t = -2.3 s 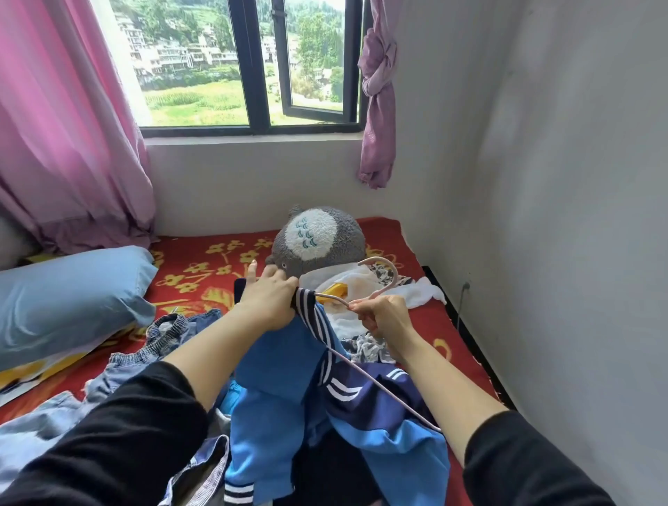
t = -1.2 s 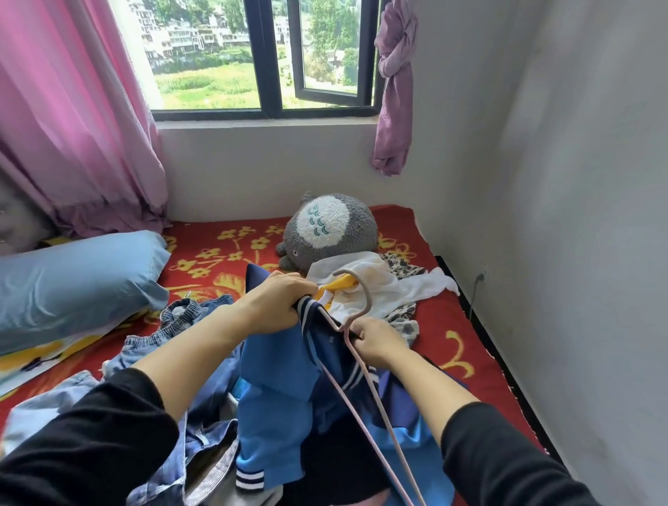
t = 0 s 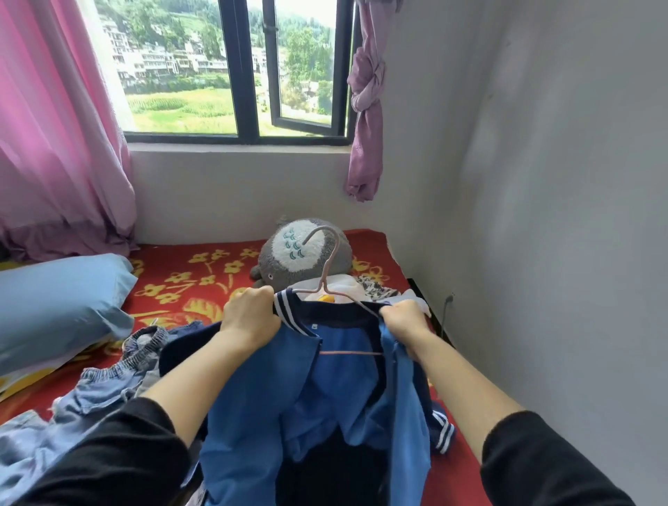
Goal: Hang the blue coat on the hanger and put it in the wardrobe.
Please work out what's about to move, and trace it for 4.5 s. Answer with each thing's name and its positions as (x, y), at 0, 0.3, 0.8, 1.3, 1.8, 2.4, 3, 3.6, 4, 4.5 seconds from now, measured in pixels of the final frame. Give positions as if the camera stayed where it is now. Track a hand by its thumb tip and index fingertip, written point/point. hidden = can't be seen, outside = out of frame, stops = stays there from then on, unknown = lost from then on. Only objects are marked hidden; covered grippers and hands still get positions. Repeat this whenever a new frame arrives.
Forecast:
blue coat with navy sleeves: (313, 402) (295, 362) (268, 356) outside hidden hidden hidden hidden hidden hidden
pink hanger: (326, 303) (296, 248) (229, 182) hidden hidden hidden hidden hidden hidden hidden
left hand: (264, 310)/(268, 307) (245, 276)/(242, 283) (143, 238)/(142, 235) unknown
right hand: (387, 314)/(392, 319) (317, 284)/(318, 301) (307, 193)/(325, 196) (25, 182)/(74, 211) unknown

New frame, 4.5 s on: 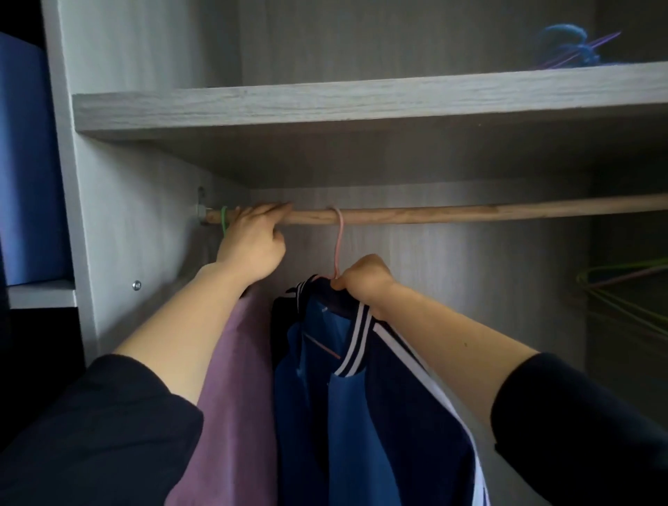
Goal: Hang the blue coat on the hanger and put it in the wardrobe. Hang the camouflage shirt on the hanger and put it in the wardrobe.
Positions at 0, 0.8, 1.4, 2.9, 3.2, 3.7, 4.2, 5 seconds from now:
blue coat with navy sleeves: (365, 407) (290, 421) (280, 347) (280, 347) (280, 347) hidden hidden hidden
pink hanger: (337, 273) (282, 271) (288, 273) hidden hidden hidden hidden hidden
left hand: (271, 229)/(288, 197) (276, 213)/(281, 203) (471, 242)/(471, 198) (554, 288)/(533, 218) (643, 439)/(602, 377) unknown
right hand: (333, 285)/(344, 283) (286, 273)/(279, 289) (520, 289)/(513, 287) (665, 319)/outside outside unknown

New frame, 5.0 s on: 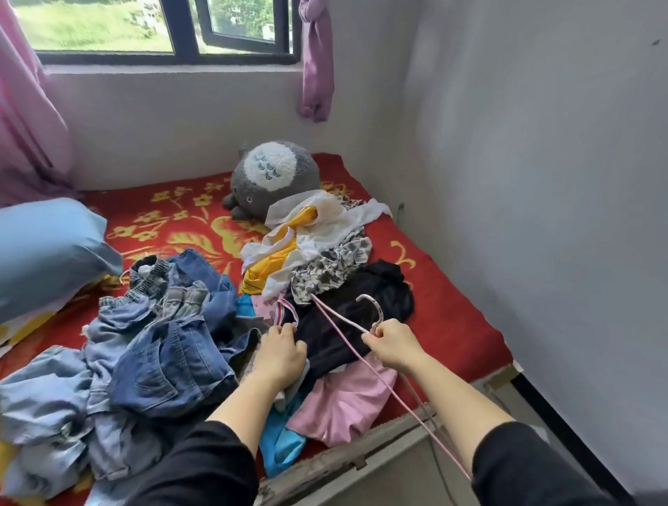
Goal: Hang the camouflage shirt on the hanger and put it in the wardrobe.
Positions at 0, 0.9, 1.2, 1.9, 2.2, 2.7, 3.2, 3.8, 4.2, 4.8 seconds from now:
pink hanger: (376, 360) (390, 273) (376, 272) (407, 274) (410, 268) (405, 168) (398, 112) (372, 147) (371, 169) (354, 157)
camouflage shirt: (332, 266) (332, 266) (330, 268) (367, 251) (372, 257) (382, 212) (344, 185) (302, 232) (308, 230) (312, 234)
left hand: (297, 340)/(290, 328) (315, 289)/(299, 283) (306, 288)/(308, 295) (392, 272)/(384, 277) (390, 274)/(390, 278) (385, 192)/(382, 196) (328, 56)/(327, 65) (282, 111)/(284, 122) (294, 103)/(288, 111) (303, 146)/(302, 148)
right hand: (367, 337)/(382, 352) (379, 260)/(387, 265) (370, 265)/(378, 267) (373, 273)/(381, 263) (390, 249)/(389, 246) (399, 156)/(390, 156) (403, 108)/(407, 111) (391, 113)/(386, 129) (368, 140)/(371, 155) (344, 136)/(348, 150)

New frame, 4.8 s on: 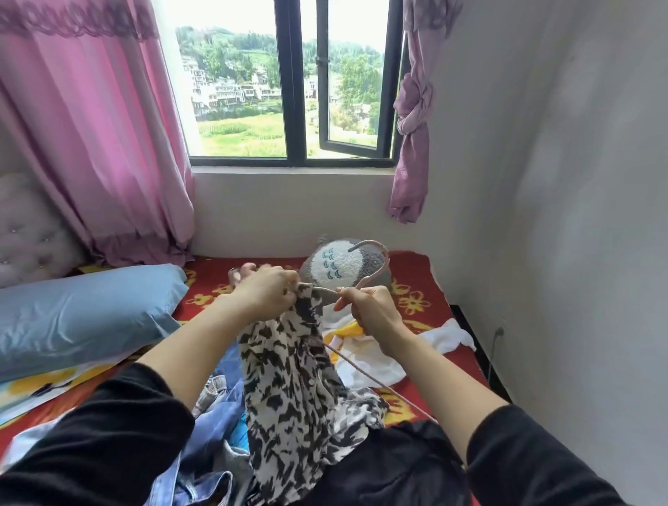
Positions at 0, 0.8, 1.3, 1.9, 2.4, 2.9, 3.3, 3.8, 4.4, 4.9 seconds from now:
pink hanger: (350, 318) (346, 351) (317, 325) (297, 310) (285, 306) (276, 268) (257, 213) (227, 212) (63, 313) hidden
camouflage shirt: (297, 391) (305, 400) (303, 388) (304, 384) (308, 379) (292, 372) (267, 335) (228, 347) outside hidden
left hand: (294, 290)/(298, 289) (303, 302)/(287, 306) (274, 292)/(262, 304) (276, 289)/(275, 305) (278, 289)/(272, 307) (271, 264)/(280, 276) (244, 217)/(243, 224) (76, 310)/(85, 302) outside unknown
right hand: (339, 289)/(338, 311) (325, 346)/(329, 357) (396, 345)/(401, 349) (430, 328)/(416, 316) (424, 305)/(408, 310) (383, 291)/(368, 281) (301, 207)/(306, 220) (266, 192)/(276, 206) (117, 262)/(141, 275) unknown

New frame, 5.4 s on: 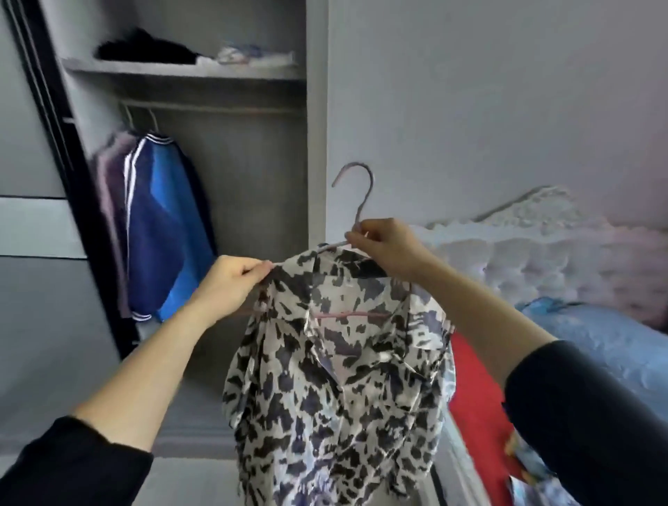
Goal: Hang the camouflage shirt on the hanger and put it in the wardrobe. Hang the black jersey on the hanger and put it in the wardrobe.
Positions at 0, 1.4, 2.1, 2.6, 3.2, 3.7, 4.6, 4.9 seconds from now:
pink hanger: (353, 266) (242, 186) (217, 139) (193, 147) (174, 157) (176, 131) hidden hidden
camouflage shirt: (339, 381) (239, 234) (208, 173) (190, 175) (175, 173) (188, 148) stops
green hanger: hidden (313, 150) (313, 150) (313, 150) (313, 150) (313, 150) (307, 154) (293, 146)
left hand: (273, 261)/(286, 268) (214, 186)/(218, 186) (175, 117)/(171, 102) (162, 113)/(167, 99) (171, 109)/(172, 102) (243, 120)/(242, 101) (248, 125)/(244, 104) (248, 126)/(244, 103)
right hand: (347, 232)/(359, 250) (235, 170)/(239, 180) (210, 121)/(211, 125) (190, 136)/(191, 139) (197, 136)/(200, 143) (270, 144)/(275, 143) (298, 135)/(303, 132) (281, 124)/(279, 129)

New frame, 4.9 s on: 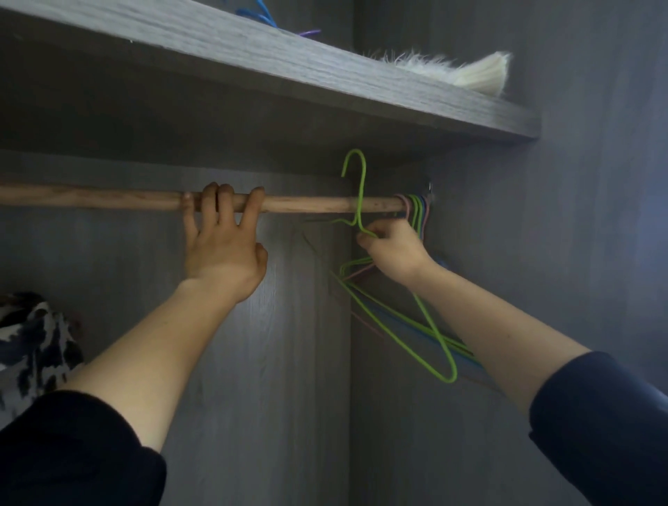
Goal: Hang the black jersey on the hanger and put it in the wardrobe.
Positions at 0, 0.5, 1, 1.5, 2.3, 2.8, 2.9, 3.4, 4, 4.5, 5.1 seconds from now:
green hanger: (376, 282) (384, 404) outside hidden hidden hidden hidden hidden hidden hidden hidden
left hand: (259, 241)/(254, 185) (293, 278)/(274, 222) outside unknown
right hand: (361, 234)/(362, 249) (368, 346)/(371, 366) outside unknown

